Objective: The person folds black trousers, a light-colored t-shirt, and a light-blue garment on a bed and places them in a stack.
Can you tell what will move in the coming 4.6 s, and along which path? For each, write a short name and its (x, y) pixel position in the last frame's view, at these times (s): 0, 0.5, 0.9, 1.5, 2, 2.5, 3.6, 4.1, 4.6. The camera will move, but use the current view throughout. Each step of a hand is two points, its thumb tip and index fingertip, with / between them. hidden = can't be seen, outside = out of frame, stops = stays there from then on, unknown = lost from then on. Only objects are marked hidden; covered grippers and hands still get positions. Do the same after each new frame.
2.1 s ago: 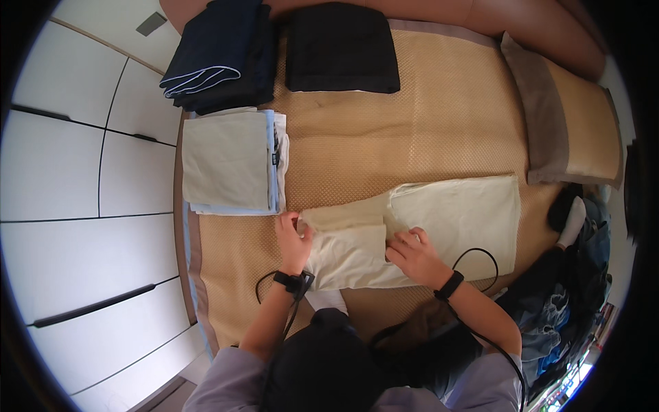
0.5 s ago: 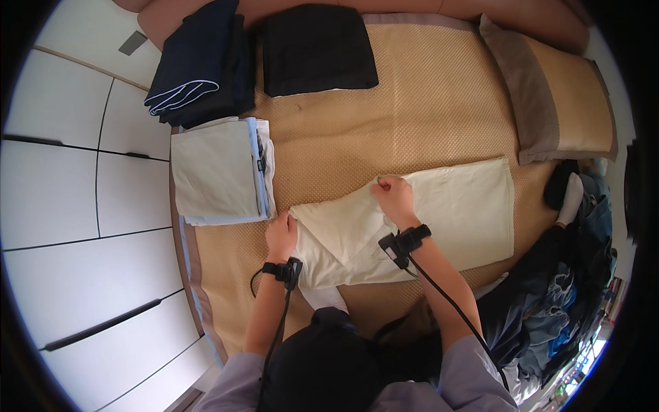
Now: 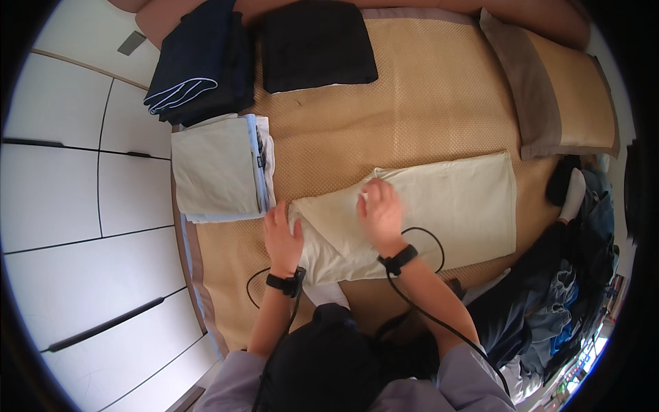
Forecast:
left hand: (294, 219)/(288, 208) (323, 246)/(333, 224) (333, 266)/(338, 242) (360, 292)/(362, 276) (314, 250)/(304, 240) (319, 276)/(307, 243) (297, 272)/(291, 276) (290, 265)/(285, 270) (311, 267)/(292, 248)
right hand: (367, 194)/(373, 186) (347, 225)/(354, 190) (369, 222)/(378, 191) (343, 230)/(338, 206) (344, 246)/(346, 219) (409, 240)/(429, 217) (405, 260)/(406, 266) (451, 241)/(441, 242) (417, 223)/(434, 201)

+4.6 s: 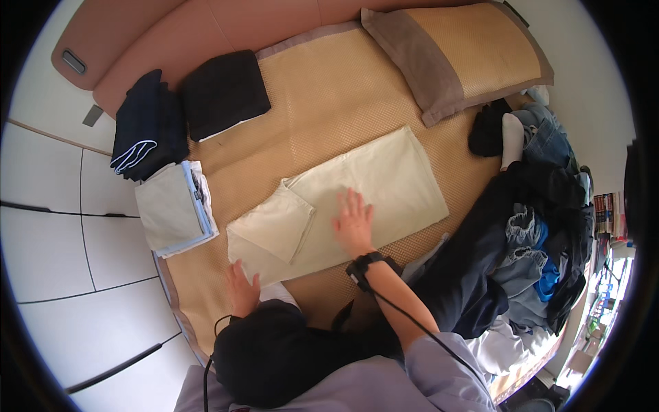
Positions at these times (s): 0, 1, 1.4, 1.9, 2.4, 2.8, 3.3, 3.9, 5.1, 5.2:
cream t-shirt: (335, 209) (333, 215) (337, 216) (333, 216) (332, 211) (340, 210) (363, 202) stops
left hand: (260, 277)/(242, 264) (279, 282)/(261, 252) (238, 259)/(229, 256) (237, 251)/(236, 256) (234, 245)/(237, 249) (256, 215)/(259, 220) (341, 198)/(340, 193) (312, 247)/(314, 218) (301, 223)/(298, 193) (310, 231)/(309, 202)
right hand: (339, 217)/(347, 193) (417, 192)/(433, 177) (277, 291)/(275, 283) (261, 296)/(260, 292) (255, 290)/(259, 284) (292, 273)/(297, 269) (371, 241)/(370, 251) (370, 247)/(371, 254) (313, 267)/(322, 260) (313, 267)/(322, 261)

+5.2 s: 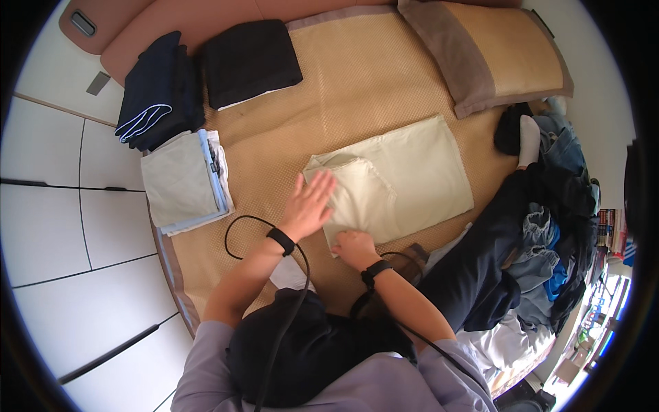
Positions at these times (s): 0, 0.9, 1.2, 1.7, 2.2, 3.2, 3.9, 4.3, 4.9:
left hand: (333, 212)/(335, 181) (345, 222)/(348, 178) (349, 227)/(350, 183) (353, 242)/(351, 203) (349, 251)/(350, 203) unknown
right hand: (332, 250)/(342, 244) (344, 222)/(349, 217) (347, 186)/(354, 161) (354, 183)/(360, 160) (372, 261)/(383, 233) (374, 252)/(388, 227) (353, 241)/(364, 239) (362, 252)/(370, 236) (370, 246)/(379, 230)

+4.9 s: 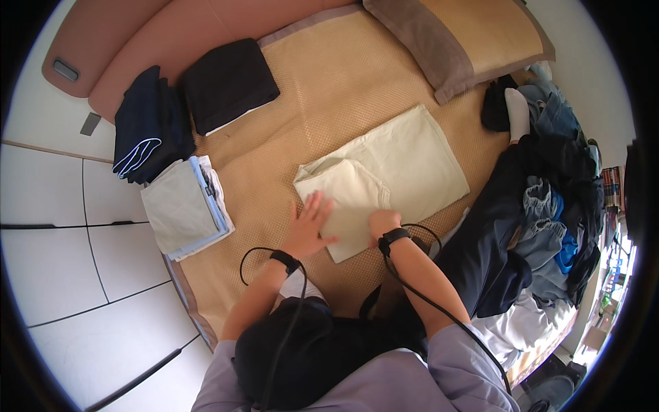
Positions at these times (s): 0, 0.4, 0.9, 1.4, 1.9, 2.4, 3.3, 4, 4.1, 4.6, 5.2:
left hand: (334, 244)/(333, 203) (324, 211)/(312, 176) unknown
right hand: (372, 246)/(379, 228) (360, 243)/(365, 233) (330, 252)/(333, 253) (337, 262)/(338, 264) (341, 272)/(344, 276) (340, 264)/(340, 264) (336, 268)/(337, 275) (335, 261)/(338, 261) (333, 263)/(337, 265) (333, 268)/(335, 274) (334, 265)/(333, 269)

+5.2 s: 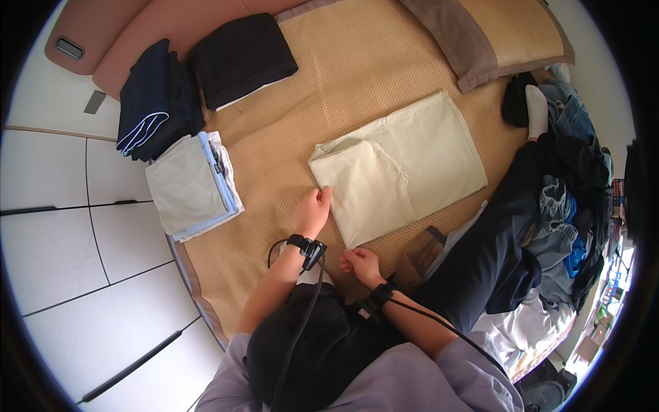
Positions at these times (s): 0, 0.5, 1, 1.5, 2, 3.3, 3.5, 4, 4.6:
left hand: (330, 190)/(322, 203) (361, 242)/(352, 237) (352, 238)/(346, 237) (353, 239)/(348, 237) (354, 244)/(354, 234) (344, 255)/(336, 248) (347, 251)/(345, 253) stops
right hand: (345, 250)/(344, 256) (350, 251)/(345, 254) (350, 249)/(343, 251) (352, 244)/(344, 249) (347, 256)/(346, 264) (385, 221)/(392, 232) stops

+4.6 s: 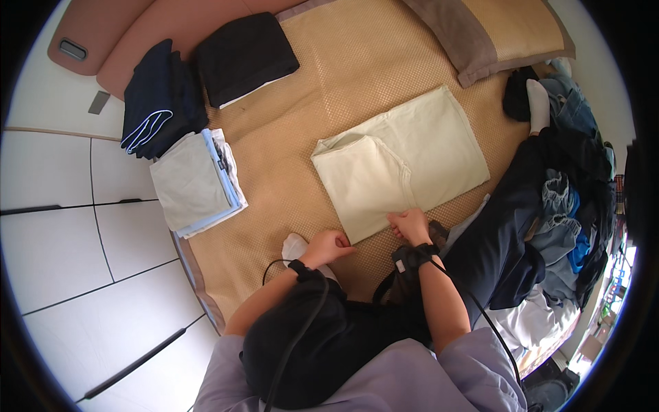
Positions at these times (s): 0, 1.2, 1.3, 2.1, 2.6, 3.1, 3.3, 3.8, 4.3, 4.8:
cream t-shirt: (402, 165) (401, 164) (401, 163) (399, 163) (401, 163) (389, 163) (359, 169) (365, 180) (367, 183) (361, 186)
left hand: (352, 250)/(346, 249) (352, 232)/(345, 184) (349, 211)/(334, 169) (389, 216)/(399, 174) (404, 213)/(407, 171) (403, 214)/(406, 173) (391, 202)/(390, 191) (328, 214)/(325, 199) (346, 207)/(334, 182) (328, 185)/(333, 184)
right hand: (388, 216)/(394, 227) (387, 218)/(393, 229) (387, 218)/(392, 230) (465, 147)/(475, 138) (465, 150)/(473, 149) (419, 165)/(419, 146) (364, 200)/(359, 180) (342, 224)/(341, 202) (383, 191)/(394, 180) (344, 141)/(345, 146)

